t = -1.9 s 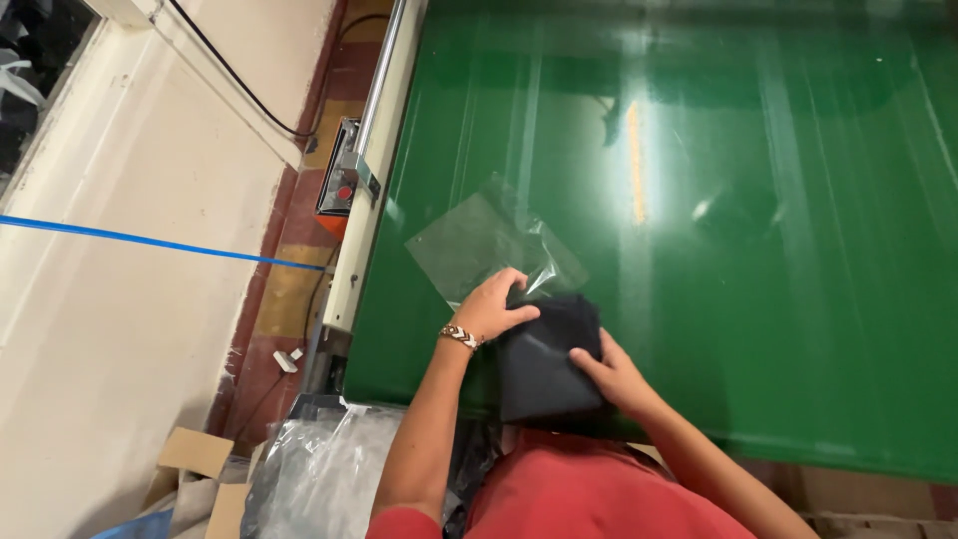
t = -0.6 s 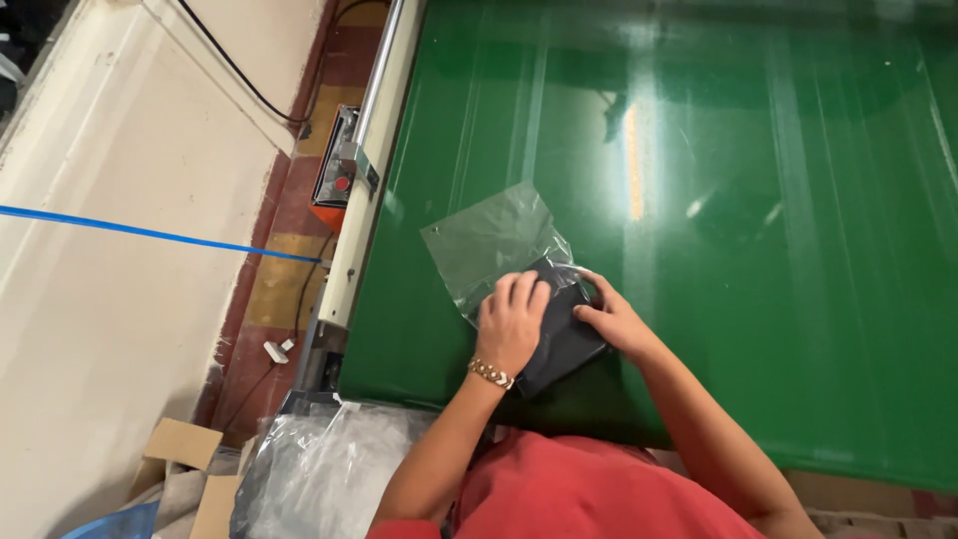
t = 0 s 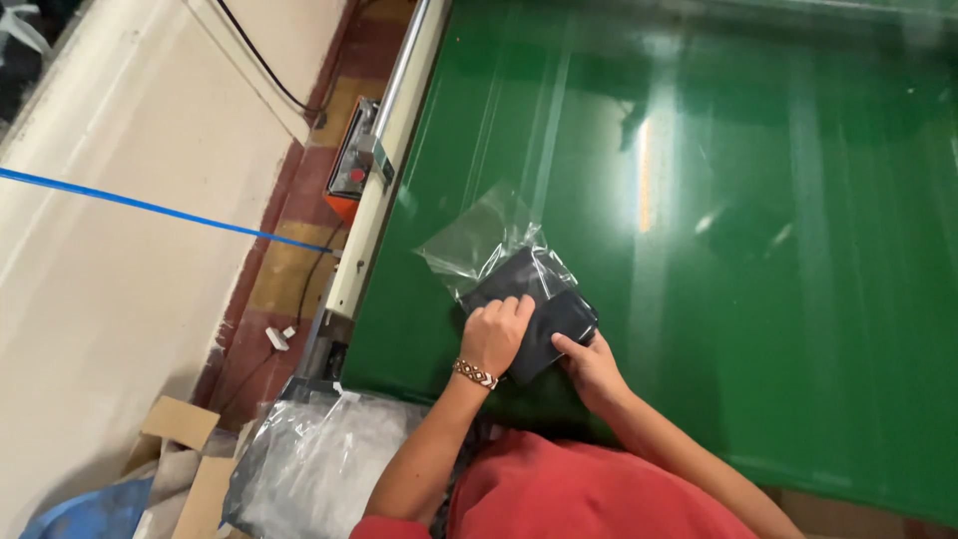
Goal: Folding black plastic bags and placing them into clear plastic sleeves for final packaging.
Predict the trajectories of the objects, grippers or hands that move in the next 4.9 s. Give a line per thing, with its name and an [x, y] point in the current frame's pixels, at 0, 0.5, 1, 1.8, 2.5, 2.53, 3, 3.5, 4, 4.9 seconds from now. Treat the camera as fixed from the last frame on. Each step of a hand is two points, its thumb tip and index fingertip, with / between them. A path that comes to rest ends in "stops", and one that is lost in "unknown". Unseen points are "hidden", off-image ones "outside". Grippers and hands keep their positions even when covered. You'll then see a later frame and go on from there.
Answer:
folded black plastic bags: [530, 311] [525, 277] [541, 276] [600, 297] [562, 305] [565, 306] [556, 300] [556, 300] [556, 300] [552, 292]
clear plastic sleeve: [497, 258] [508, 257] [551, 286] [594, 289] [566, 308] [569, 307] [568, 304] [568, 304] [568, 304] [562, 295]
small white paper label: hidden hidden hidden hidden [285, 401] [270, 408] [599, 411] [684, 406] [672, 410] [594, 381]
left hand: [519, 309]/[524, 302] [548, 316]/[556, 310] [606, 376]/[615, 364] [357, 377]/[329, 382] [293, 416]/[276, 416] [280, 424]/[266, 426] [588, 410]/[586, 414] [666, 403]/[662, 414] [604, 382]/[597, 372] [575, 384]/[570, 389]
right hand: [548, 335]/[557, 317] [561, 308]/[563, 305] [593, 281]/[581, 307] [645, 337]/[640, 322] [598, 307]/[610, 336] [598, 314]/[611, 338] [612, 408]/[605, 398] [699, 408]/[699, 407] [694, 414]/[682, 399] [608, 373]/[585, 355]

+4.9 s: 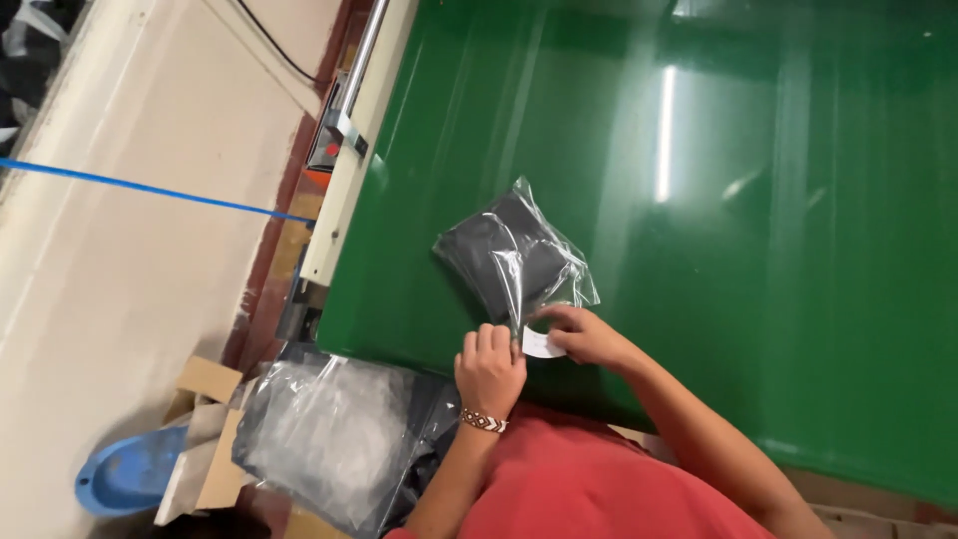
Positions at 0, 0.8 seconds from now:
small white paper label: [542, 343] [562, 330]
left hand: [513, 344]/[506, 349] [549, 323]/[529, 339]
right hand: [554, 336]/[536, 318] [570, 330]/[563, 316]

